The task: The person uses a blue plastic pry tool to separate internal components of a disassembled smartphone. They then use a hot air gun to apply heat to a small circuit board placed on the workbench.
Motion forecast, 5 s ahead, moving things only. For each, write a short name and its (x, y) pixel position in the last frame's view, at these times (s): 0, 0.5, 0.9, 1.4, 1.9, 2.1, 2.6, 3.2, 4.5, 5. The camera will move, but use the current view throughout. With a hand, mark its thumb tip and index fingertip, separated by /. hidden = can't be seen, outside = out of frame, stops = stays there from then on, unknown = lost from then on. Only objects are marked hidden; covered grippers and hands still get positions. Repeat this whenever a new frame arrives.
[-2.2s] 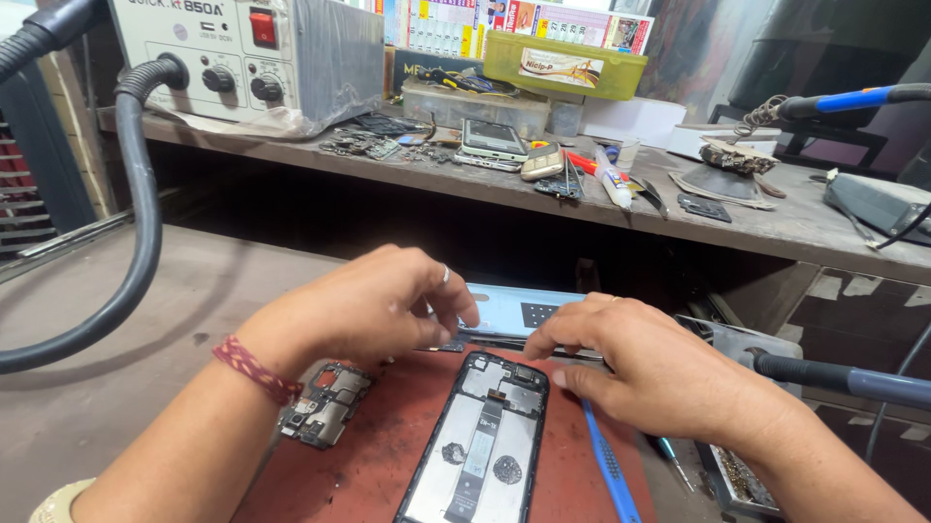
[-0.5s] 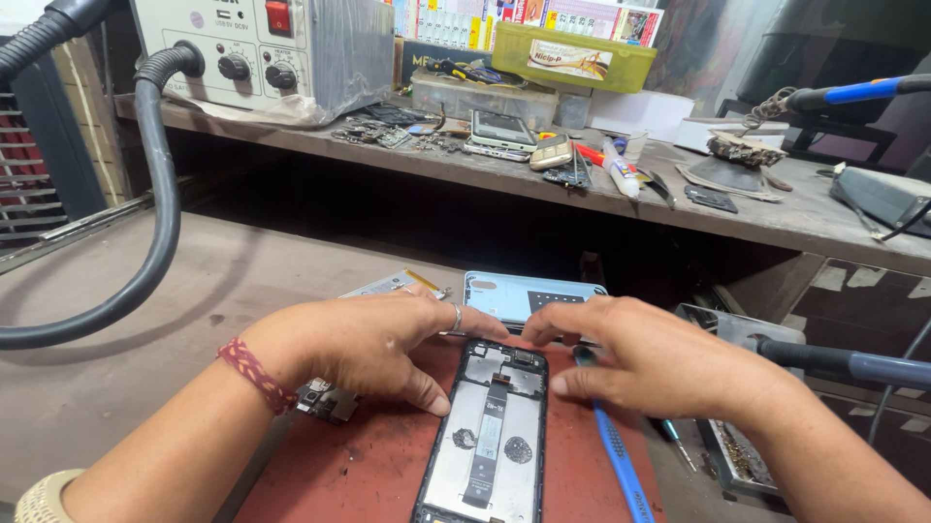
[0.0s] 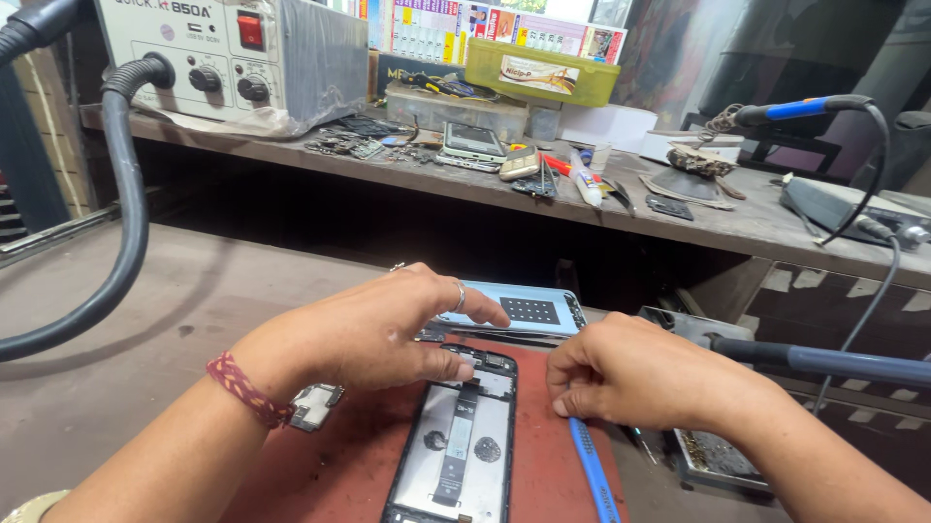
grey-blue soldering iron: (822, 359) (822, 359) (822, 359) (851, 354) (905, 328) (894, 322) (869, 313) (869, 318) (842, 335) (848, 345)
left hand: (464, 382)/(507, 317) (496, 375)/(517, 331) (501, 344)/(525, 333) (521, 365)/(547, 341) (538, 362)/(561, 337) (533, 364)/(556, 342) (511, 346)/(544, 342) (563, 328)/(586, 318) (566, 333)/(573, 324) (562, 341)/(574, 326)
right hand: (554, 412)/(567, 403) (582, 405)/(579, 393) (652, 404)/(680, 410) (752, 376)/(780, 380) (798, 328)/(773, 320) (793, 329)/(789, 318) (766, 328)/(766, 316) (761, 328)/(771, 325) (734, 336)/(734, 319) (744, 339)/(747, 324)

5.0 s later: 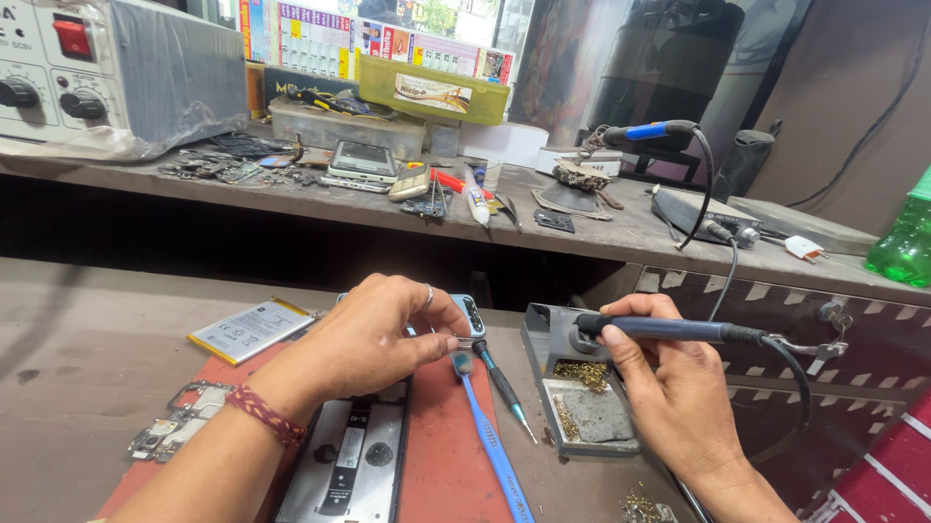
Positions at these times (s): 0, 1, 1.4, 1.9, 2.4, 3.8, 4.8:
small phone circuit board: (180, 420) (180, 420) (180, 420) (180, 420) (180, 420) (198, 423) (210, 430)
left hand: (451, 346)/(465, 331) (447, 349)/(464, 333) (446, 347)/(459, 330) (382, 349)/(392, 329) (300, 345)/(307, 326) (246, 413)/(260, 372) (253, 382)/(284, 364)
right hand: (605, 330)/(609, 317) (609, 353)/(626, 310) (580, 391)/(592, 415) (488, 386)/(496, 393) (401, 348)/(396, 347) (373, 386)/(362, 364) (386, 387)/(348, 349)

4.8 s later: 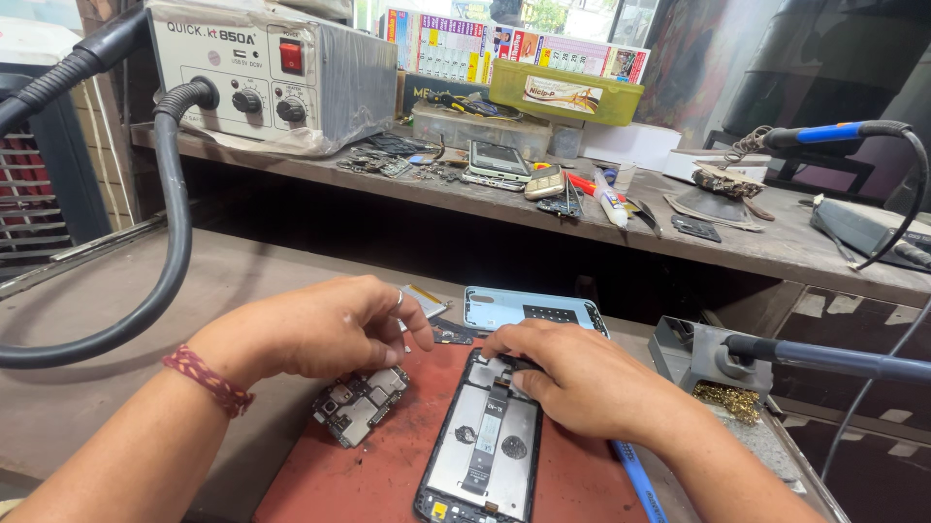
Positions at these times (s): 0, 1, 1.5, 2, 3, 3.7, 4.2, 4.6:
disassembled black smartphone frame: (487, 436) (500, 457) (499, 454) (487, 400) stops
small phone circuit board: (361, 402) (381, 410) (383, 409) (374, 418) stops
black hot air gun with hose: (111, 44) (111, 44) (111, 44) (111, 44) (69, 32) (97, 30) stops
left hand: (397, 364)/(421, 351) (395, 381)/(418, 354) (395, 428)/(405, 364) (410, 344)/(409, 317) (118, 149)/(58, 69) (121, 131)/(56, 45) (120, 109)/(73, 42) (99, 72)/(63, 45)
right hand: (515, 384)/(478, 343) (542, 391)/(475, 357) (539, 393)/(479, 352) (495, 370)/(457, 339) (317, 224)/(308, 210) (242, 152)/(237, 146) (197, 178)/(191, 160) (207, 179)/(202, 162)

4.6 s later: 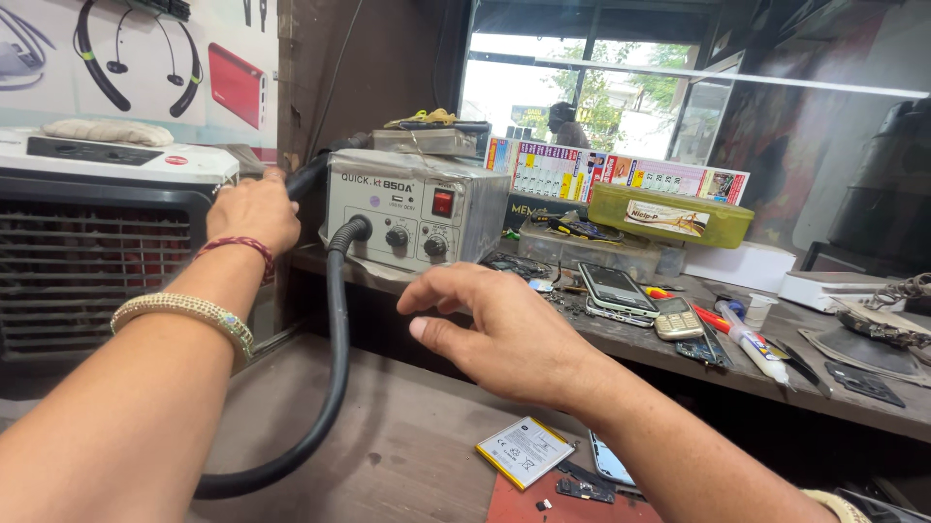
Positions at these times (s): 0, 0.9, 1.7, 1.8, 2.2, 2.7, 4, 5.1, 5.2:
black hot air gun with hose: (303, 179) (297, 115) (376, 234) (402, 266) (480, 428) (502, 429) (465, 422) (450, 425) (450, 423)
left hand: (295, 208)/(273, 187) (290, 139)/(264, 120) (322, 264)/(322, 216) (337, 286)/(348, 235) (407, 407)/(440, 366) (430, 413)/(464, 369) (434, 371)/(456, 341) (409, 380)/(435, 345) (409, 379)/(435, 344)
right hand: (416, 333)/(407, 313) (423, 318)/(413, 314) (572, 375)/(557, 367) (589, 381)/(586, 382) (595, 481)/(577, 423) (570, 488)/(561, 402) (569, 471)/(562, 453) outside/(530, 506) outside/(533, 511)

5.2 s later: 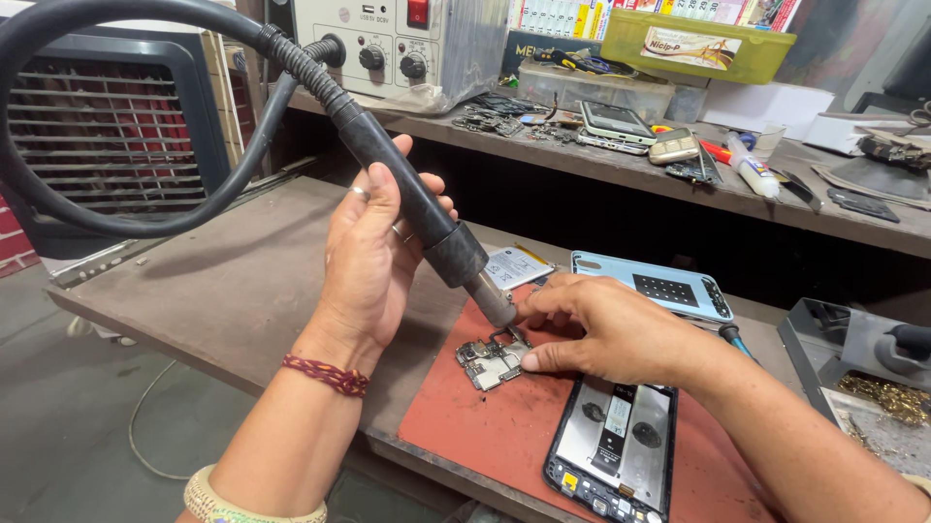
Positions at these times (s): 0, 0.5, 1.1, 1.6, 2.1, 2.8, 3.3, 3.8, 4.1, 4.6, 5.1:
small phone circuit board: (493, 359) (511, 351) (514, 347) (515, 349) (521, 350) (523, 345) (532, 340) stops
left hand: (377, 165)/(409, 143) (380, 168)/(407, 144) (382, 167)/(407, 142) (380, 165)/(407, 140) (383, 170)/(409, 147) (384, 168)/(403, 146) (384, 169)/(404, 146) (384, 168)/(405, 144) (394, 172)/(413, 150) stops
right hand: (527, 367)/(512, 311) (543, 365)/(521, 320) (548, 373)/(518, 317) (559, 371)/(510, 320) (558, 359)/(515, 313) (545, 368)/(520, 322) (558, 356)/(517, 310) (545, 350)/(526, 307) (533, 364)/(521, 307) stops

